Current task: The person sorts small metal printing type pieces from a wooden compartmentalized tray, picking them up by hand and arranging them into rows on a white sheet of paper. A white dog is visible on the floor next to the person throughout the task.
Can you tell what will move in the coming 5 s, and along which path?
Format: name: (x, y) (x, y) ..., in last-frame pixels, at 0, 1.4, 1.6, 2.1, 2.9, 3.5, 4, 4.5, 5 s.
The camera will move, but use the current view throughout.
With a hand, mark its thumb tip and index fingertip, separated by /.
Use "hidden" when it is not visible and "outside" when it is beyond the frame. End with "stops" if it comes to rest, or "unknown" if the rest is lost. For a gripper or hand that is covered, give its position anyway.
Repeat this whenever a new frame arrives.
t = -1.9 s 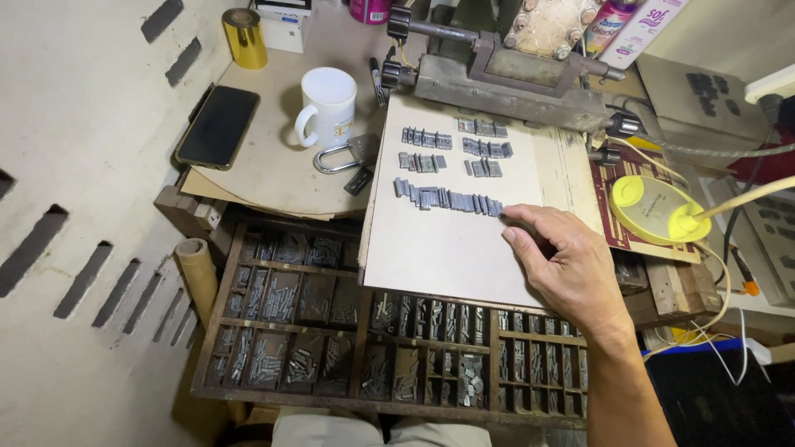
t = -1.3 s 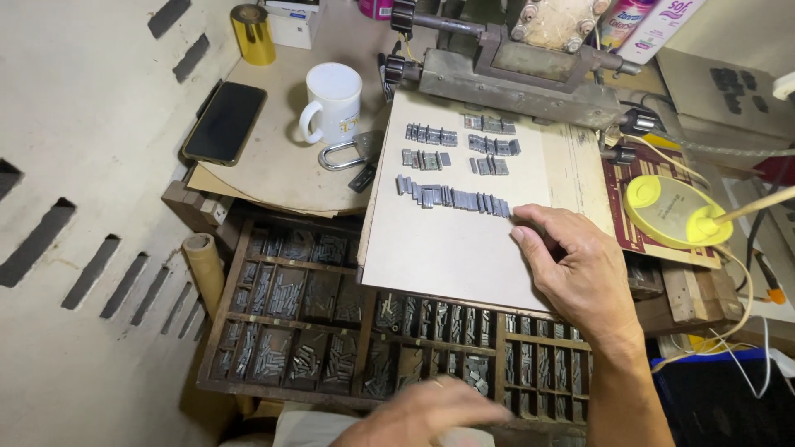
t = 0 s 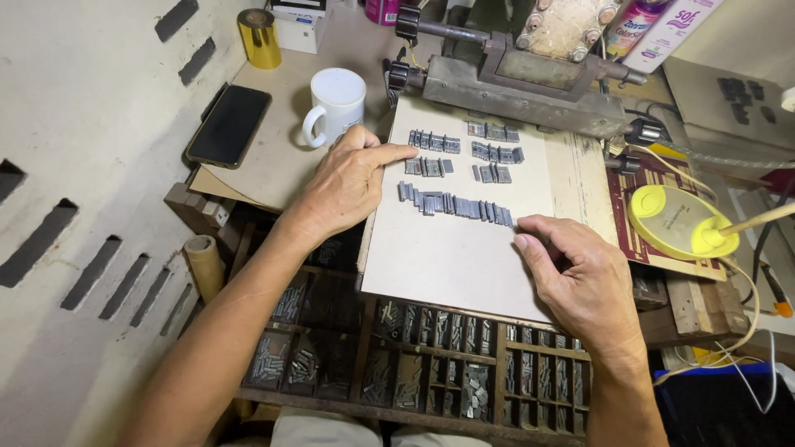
small bunch of metal type pieces: (503, 216) (503, 216) (503, 216) (498, 215) (508, 214) (484, 266) (479, 268) (485, 262) (457, 275)
left hand: (376, 166)/(413, 147) (357, 179)/(396, 167) (358, 191)/(387, 178) (367, 213)/(384, 188) (449, 238)/(476, 216) (482, 274)/(505, 261) (471, 272)/(494, 258) (469, 273)/(494, 256) (451, 279)/(474, 270)
right hand: (519, 241)/(518, 225) (530, 230)/(518, 207) (518, 226)/(507, 183) (503, 228)/(492, 184) (513, 221)/(521, 158) (504, 277)/(494, 234) (494, 271)/(482, 266) (505, 263)/(494, 260) (531, 235)/(525, 206)

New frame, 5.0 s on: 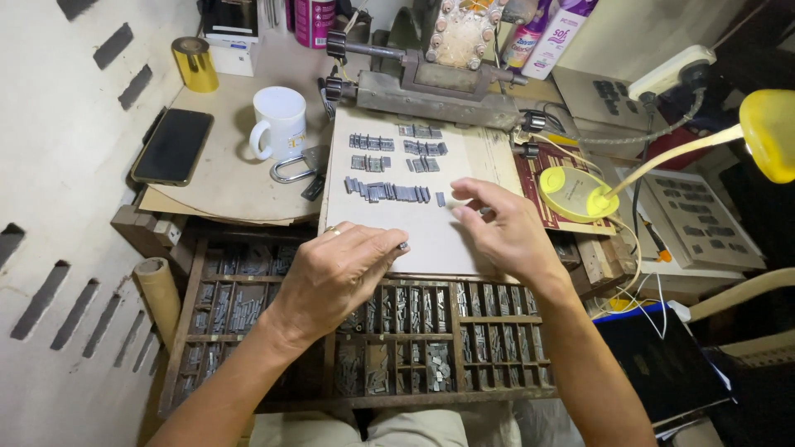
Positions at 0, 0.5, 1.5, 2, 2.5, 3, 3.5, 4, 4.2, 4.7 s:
small bunch of metal type pieces: (402, 246) (400, 247) (445, 220) (404, 256) (443, 279) (483, 257) (515, 239) (517, 241) (516, 241) (498, 238)
single flat metal type piece: (440, 199) (438, 198) (432, 252) hidden hidden hidden hidden hidden hidden hidden
left hand: (399, 250)/(416, 239) (393, 251)/(408, 241) (435, 221)/(453, 204) (391, 262)/(405, 252) (427, 282)/(435, 260) (454, 268)/(460, 252) (426, 286)/(426, 253) (413, 283)/(422, 257) (412, 283)/(421, 257) (415, 291)/(420, 258)
right hand: (460, 210)/(452, 187) (440, 210)/(433, 188) (454, 217)/(449, 206) (443, 278)/(426, 272) (454, 292)/(446, 273) (471, 273)/(471, 263) (512, 251)/(521, 229) (522, 259)/(529, 228) (513, 258)/(525, 226) (503, 240)/(514, 217)

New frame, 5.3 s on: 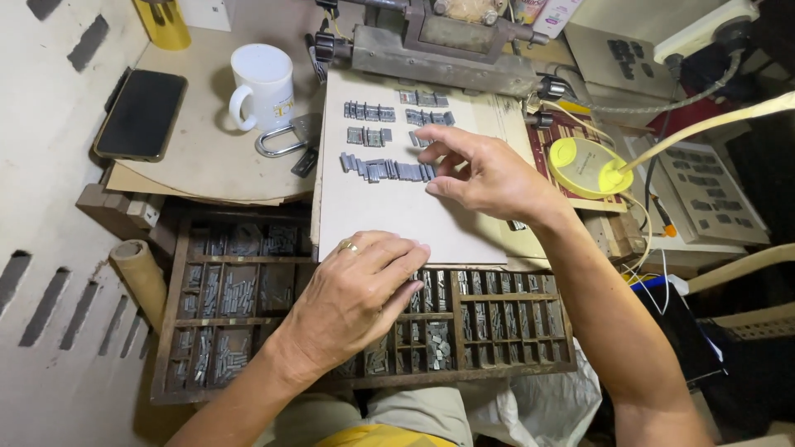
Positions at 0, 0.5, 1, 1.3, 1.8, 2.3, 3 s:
small bunch of metal type pieces: (429, 173) (433, 170) (436, 170) (439, 174) (439, 174) (464, 215) (450, 237)
left hand: (415, 283)/(426, 254) (416, 281)/(427, 253) (418, 278)/(427, 255) (417, 277)/(425, 255) (419, 278)/(427, 252) (443, 237)/(452, 212) (446, 244)/(465, 225)
right hand: (431, 192)/(413, 131) (438, 182)/(421, 136) (441, 185)/(421, 133) (461, 178)/(438, 132) (445, 184)/(422, 139) (471, 229)/(485, 150) (466, 244)/(496, 184)

